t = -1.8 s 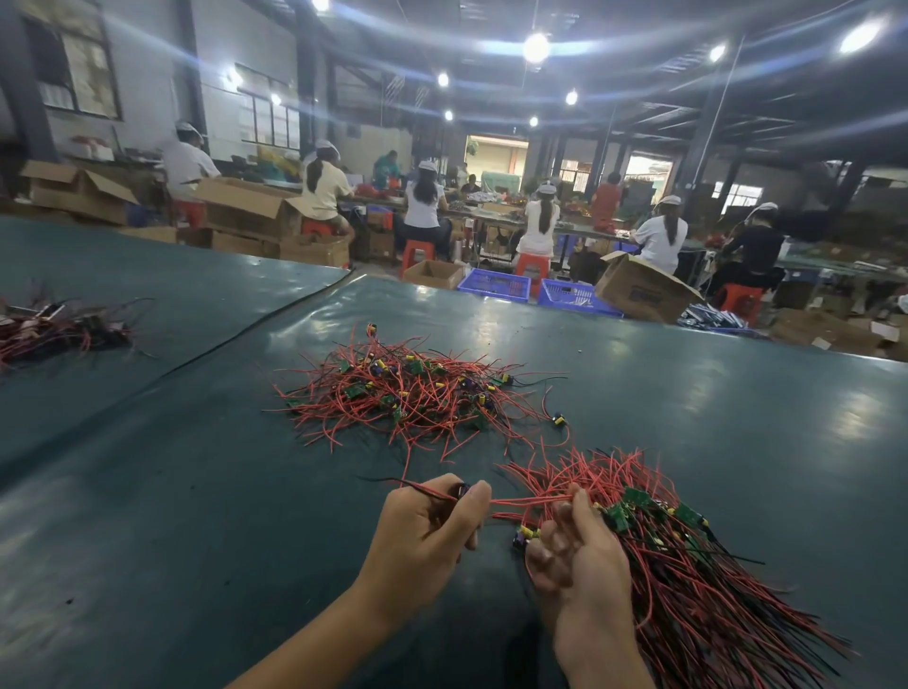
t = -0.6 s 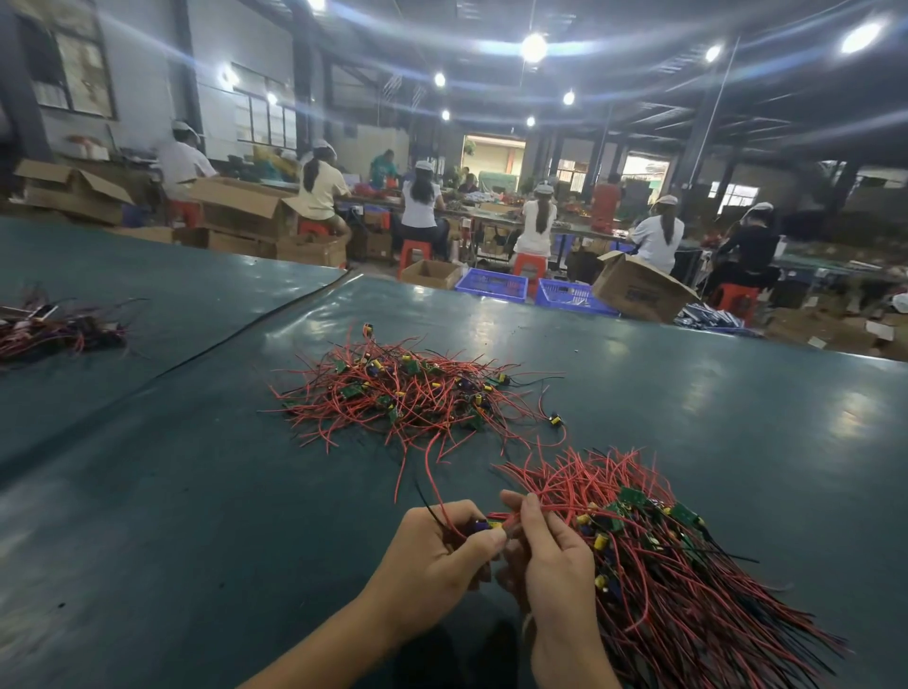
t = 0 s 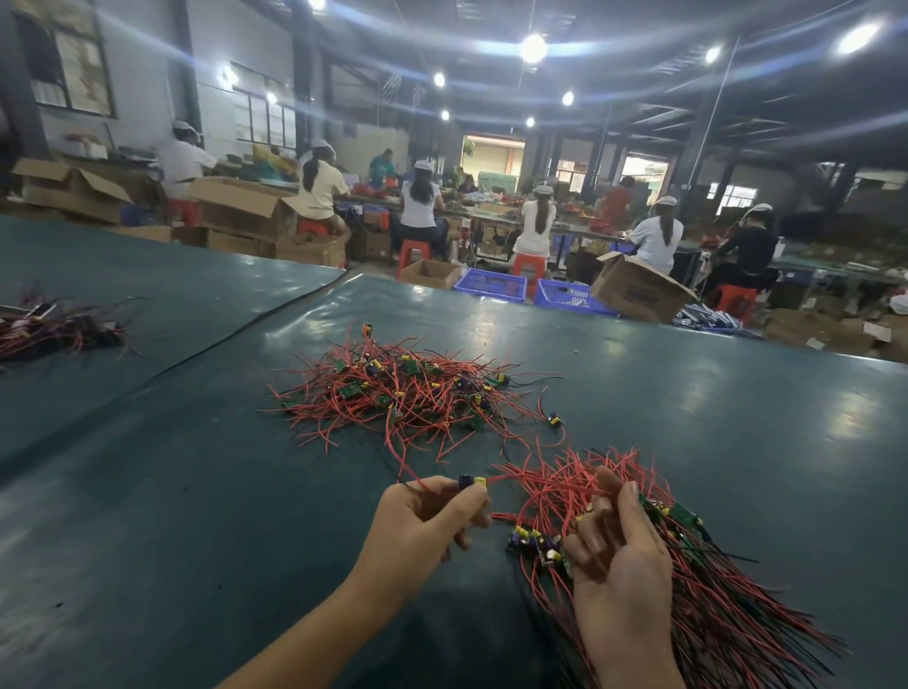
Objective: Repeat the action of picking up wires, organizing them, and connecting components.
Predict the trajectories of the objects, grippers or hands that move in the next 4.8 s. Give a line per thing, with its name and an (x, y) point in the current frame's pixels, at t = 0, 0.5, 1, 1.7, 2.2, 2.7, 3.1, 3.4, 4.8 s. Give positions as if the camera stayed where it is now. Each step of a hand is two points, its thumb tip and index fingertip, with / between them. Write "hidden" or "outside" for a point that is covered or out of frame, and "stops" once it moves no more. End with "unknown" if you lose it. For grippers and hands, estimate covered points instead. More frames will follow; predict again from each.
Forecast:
small circuit board with red and black wires: (471, 484) hidden hidden hidden hidden hidden (482, 527) (485, 538) (564, 532)

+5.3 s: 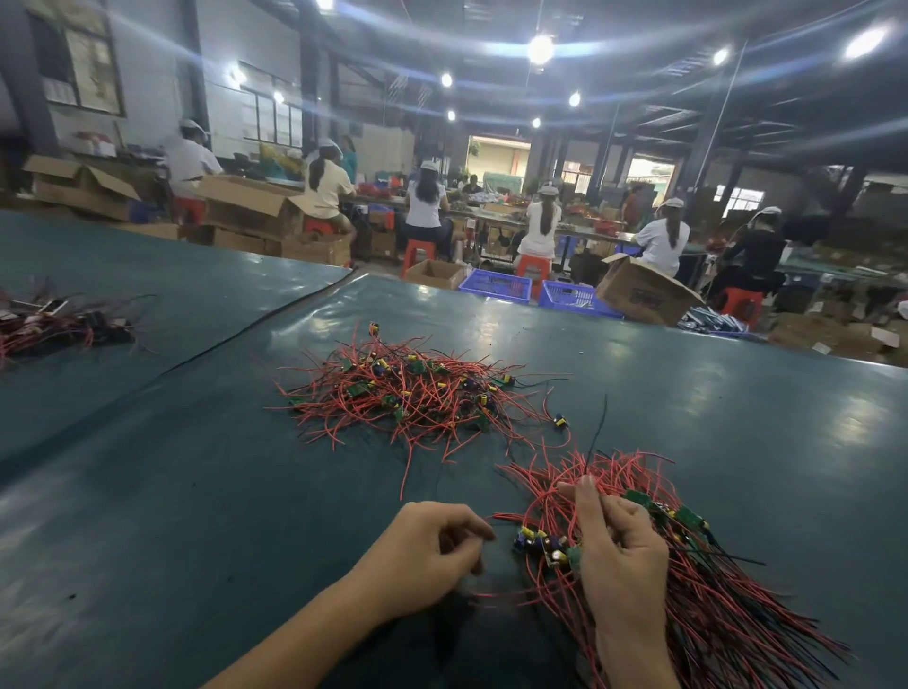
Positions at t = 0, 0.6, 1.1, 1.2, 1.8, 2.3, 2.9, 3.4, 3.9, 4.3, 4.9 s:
small circuit board with red and black wires: (585, 514) (547, 505) (547, 505) hidden hidden hidden hidden hidden hidden hidden hidden
small circuit board with red and black wires: (400, 415) (400, 415) (400, 415) (395, 408) (401, 410) (429, 456) (452, 477) (468, 492) (496, 513) (482, 517) (480, 517)
left hand: (477, 535)/(496, 538) (427, 487)/(442, 487) (393, 441)/(394, 411) (390, 441)/(387, 393) (408, 410)/(395, 412) (421, 453)/(449, 464) (441, 470)/(477, 498) (457, 477)/(490, 517) (475, 529)/(507, 518) (493, 513)/(478, 515) (486, 491)/(497, 533)
right hand: (581, 478)/(557, 487) (590, 493)/(583, 488) (555, 492)/(571, 485) (537, 495)/(553, 474) (471, 514)/(498, 462) (473, 524)/(488, 490) (522, 514)/(512, 521) (502, 502)/(504, 476) (510, 497)/(499, 511) (503, 501)/(500, 499) (528, 516)/(521, 485)

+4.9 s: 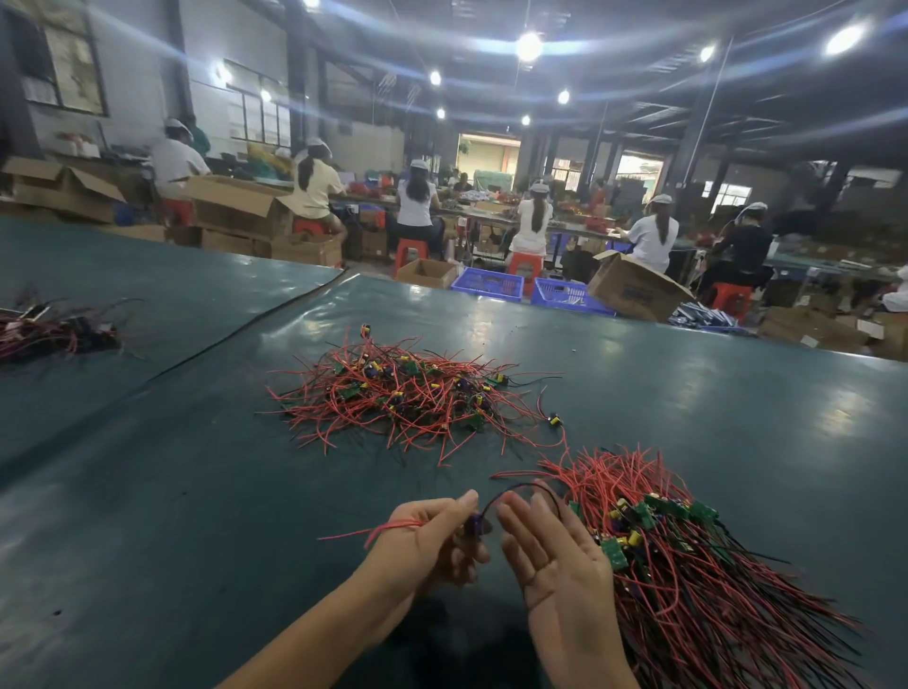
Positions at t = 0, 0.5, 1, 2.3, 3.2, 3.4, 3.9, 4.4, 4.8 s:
small circuit board with red and black wires: (475, 524) (456, 502) (486, 539) (488, 541) (409, 459) (402, 460) (477, 532) (487, 508) (469, 523)
left hand: (481, 494)/(492, 536) (458, 476)/(471, 506) (496, 508)/(491, 553) (508, 517)/(498, 554) (408, 445)/(433, 463) (400, 442)/(431, 464) (500, 500)/(491, 547) (481, 539)/(497, 537) (491, 498)/(473, 551)
right hand: (523, 518)/(516, 487) (488, 507)/(474, 517) (508, 503)/(490, 502) (497, 505)/(475, 515) (501, 514)/(484, 503) (432, 563)/(433, 541) (485, 508)/(480, 564) (502, 504)/(470, 509) (538, 488)/(508, 488)

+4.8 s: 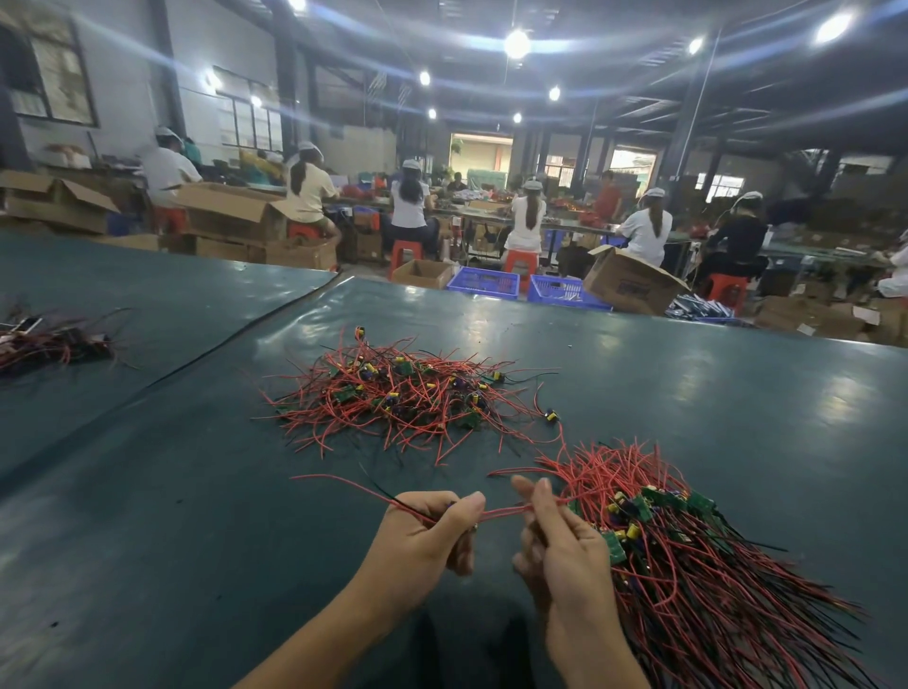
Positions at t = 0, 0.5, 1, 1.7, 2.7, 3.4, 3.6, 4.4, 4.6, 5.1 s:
small circuit board with red and black wires: (465, 520) (444, 496) (461, 519) (488, 539) hidden hidden hidden hidden hidden hidden
small circuit board with red and black wires: hidden hidden hidden hidden hidden hidden (405, 393) (445, 541) (475, 553) (508, 508)
small circuit board with red and black wires: hidden hidden hidden hidden hidden hidden hidden (420, 535) (396, 519) (341, 482)
left hand: (486, 494)/(470, 548) (469, 484)/(469, 528) (492, 506)/(476, 557) (497, 557)/(507, 493) (404, 405)/(412, 386) (424, 389)/(422, 403) (411, 380)/(419, 386) (429, 440)/(409, 448) (469, 508)/(455, 488) (366, 465)/(353, 457)
right hand: (533, 483)/(504, 484) (517, 485)/(497, 515) (567, 486)/(563, 492) (494, 514)/(492, 506) (490, 520)/(492, 503) (487, 521)/(488, 503) (487, 521)/(488, 503) (486, 522)/(486, 511) (485, 518)/(481, 511) (495, 505)/(502, 495)

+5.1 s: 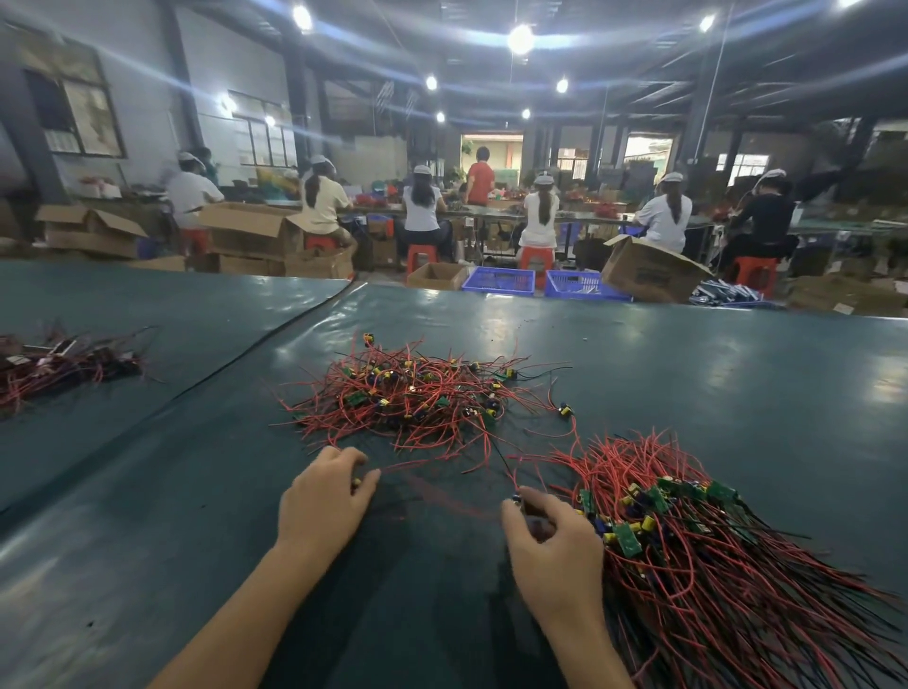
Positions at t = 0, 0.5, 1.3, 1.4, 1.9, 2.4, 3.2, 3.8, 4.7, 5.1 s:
small circuit board with red and black wires: (519, 503) (506, 501) (471, 491) (479, 493) (490, 531) (492, 516) (486, 515) (414, 449) (481, 550) (470, 546)
left hand: (378, 465)/(366, 459) (466, 490)/(484, 504) (453, 477)/(452, 485) (461, 479)/(456, 485) (499, 507)/(510, 528) (499, 517)/(505, 527) (491, 513)/(498, 523) (415, 441)/(435, 467) (499, 528)/(483, 570) (489, 527)/(467, 569)
right hand: (506, 501)/(513, 490) (515, 510)/(493, 482) (487, 512)/(484, 497) (494, 504)/(487, 499) (492, 500)/(481, 506) (521, 487)/(511, 492) (524, 481)/(510, 487) (608, 463)/(543, 465) (525, 479)/(496, 492) (574, 468)/(541, 476)

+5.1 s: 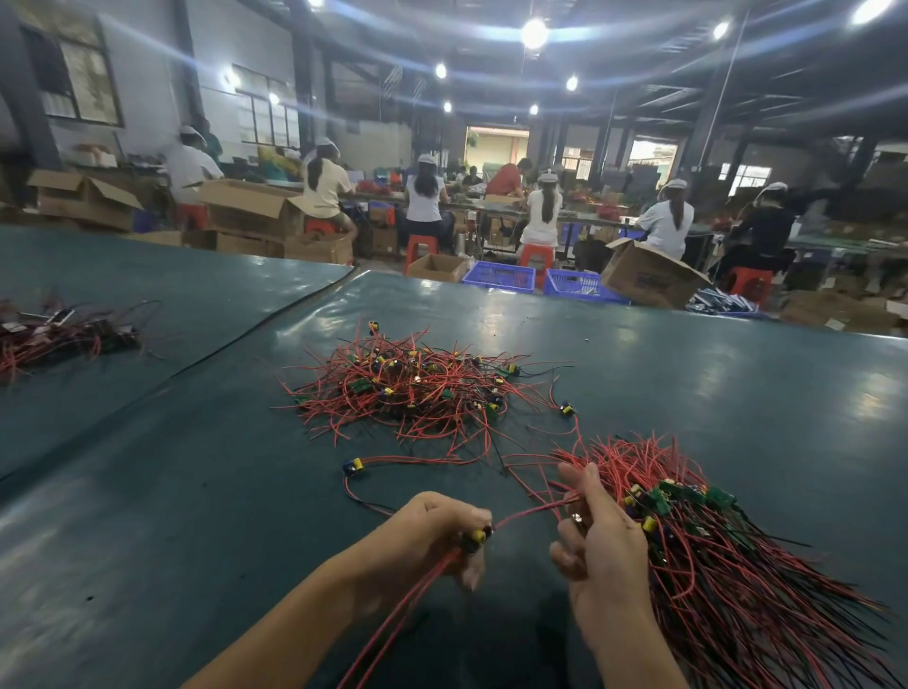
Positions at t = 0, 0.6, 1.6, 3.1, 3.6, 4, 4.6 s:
small circuit board with red and black wires: (477, 537) (506, 484) hidden hidden hidden hidden hidden
small circuit board with red and black wires: (352, 467) (352, 467) (366, 459) (482, 500) (483, 505) (466, 502) (495, 517)
left hand: (500, 519)/(477, 560) (460, 470)/(466, 515) (393, 463)/(387, 451) (444, 459)/(485, 499) (487, 478)/(504, 513) (485, 474)/(482, 510) (504, 496)/(505, 525)
right hand: (582, 466)/(547, 472) (536, 473)/(491, 518) (611, 478)/(594, 476) (522, 484)/(505, 507) (511, 482)/(491, 489) (628, 480)/(612, 476) (512, 477)/(488, 484)

